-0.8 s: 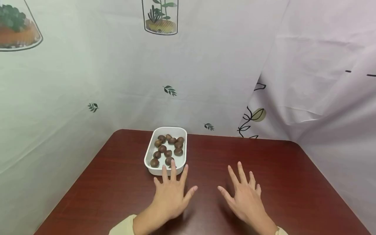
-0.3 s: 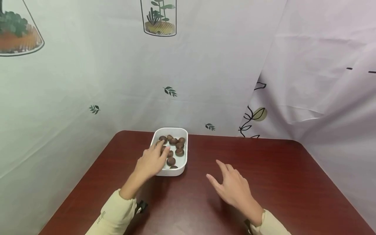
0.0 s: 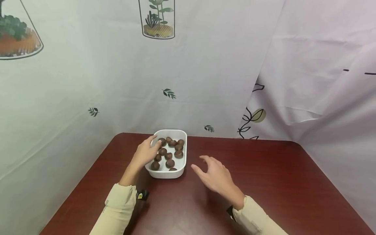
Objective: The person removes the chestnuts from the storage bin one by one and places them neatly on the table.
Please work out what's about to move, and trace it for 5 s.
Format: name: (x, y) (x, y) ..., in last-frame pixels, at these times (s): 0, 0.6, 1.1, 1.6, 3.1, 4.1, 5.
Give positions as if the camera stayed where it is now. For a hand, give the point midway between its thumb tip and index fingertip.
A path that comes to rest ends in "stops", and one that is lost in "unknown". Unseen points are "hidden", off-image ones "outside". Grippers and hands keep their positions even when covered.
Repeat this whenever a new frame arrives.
brown chestnut: (173, 170) (173, 170) (168, 170) (164, 170) hidden (191, 154) (196, 161)
left hand: (154, 139) (152, 143) (152, 145) stops
right hand: (193, 163) (164, 155) (163, 165) (159, 171) (143, 172) (187, 154) (193, 161)

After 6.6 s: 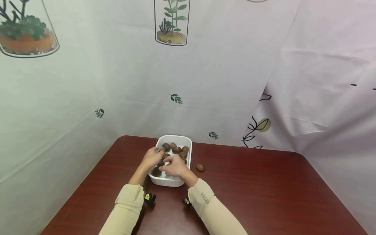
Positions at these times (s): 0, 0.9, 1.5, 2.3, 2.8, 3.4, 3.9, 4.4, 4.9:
brown chestnut: (156, 172) (156, 172) (156, 172) (172, 162) (185, 160) (202, 160) (209, 165) (209, 167) (212, 168)
right hand: (157, 168) (150, 175) (150, 175) (167, 163) (183, 160) (200, 161) (207, 165) (207, 167) (209, 165)

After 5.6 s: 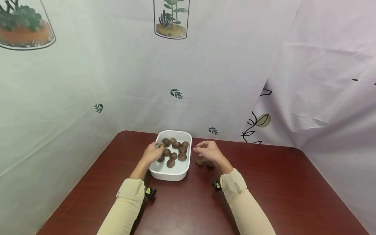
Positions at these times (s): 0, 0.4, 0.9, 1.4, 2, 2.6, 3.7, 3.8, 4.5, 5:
brown chestnut: (170, 163) (170, 163) (170, 163) (161, 167) (157, 167) (163, 161) (213, 159) (215, 160) (222, 163) (221, 164)
right hand: (192, 150) (171, 153) (164, 161) (157, 165) (151, 169) (157, 165) (210, 158) (212, 158) (220, 162) (220, 163)

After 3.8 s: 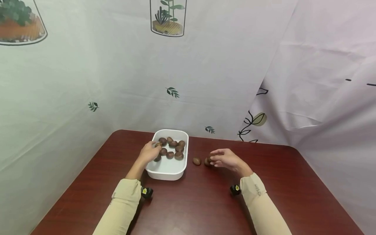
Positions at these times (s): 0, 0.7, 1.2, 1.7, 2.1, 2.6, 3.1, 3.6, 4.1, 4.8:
brown chestnut: (211, 159) (218, 161) stops
brown chestnut: (157, 157) (157, 157) (157, 157) (157, 157) (157, 157) (157, 157) (157, 157) (156, 162) (154, 167) (158, 163)
right hand: (209, 157) (217, 161) (216, 162) (220, 161) (210, 154) (187, 149) (161, 154) (152, 157) (145, 165) (152, 166)

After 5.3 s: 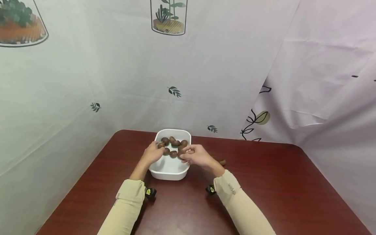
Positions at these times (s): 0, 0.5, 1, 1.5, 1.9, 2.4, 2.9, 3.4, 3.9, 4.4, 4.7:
brown chestnut: (183, 156) (209, 154) (227, 155) (232, 159) stops
right hand: (177, 155) (205, 150) (223, 153) (229, 159) (228, 161) (228, 162) (232, 155) (201, 146) (177, 148) (171, 151) (170, 153)

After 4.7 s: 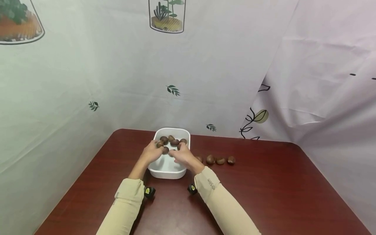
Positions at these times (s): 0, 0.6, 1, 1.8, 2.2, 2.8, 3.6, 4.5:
brown chestnut: hidden hidden hidden (159, 163) (160, 160) (161, 161) (156, 166) (189, 159)
right hand: (169, 152) (168, 153) (167, 155) (163, 165) (161, 167) (158, 162) (147, 167) (183, 161)

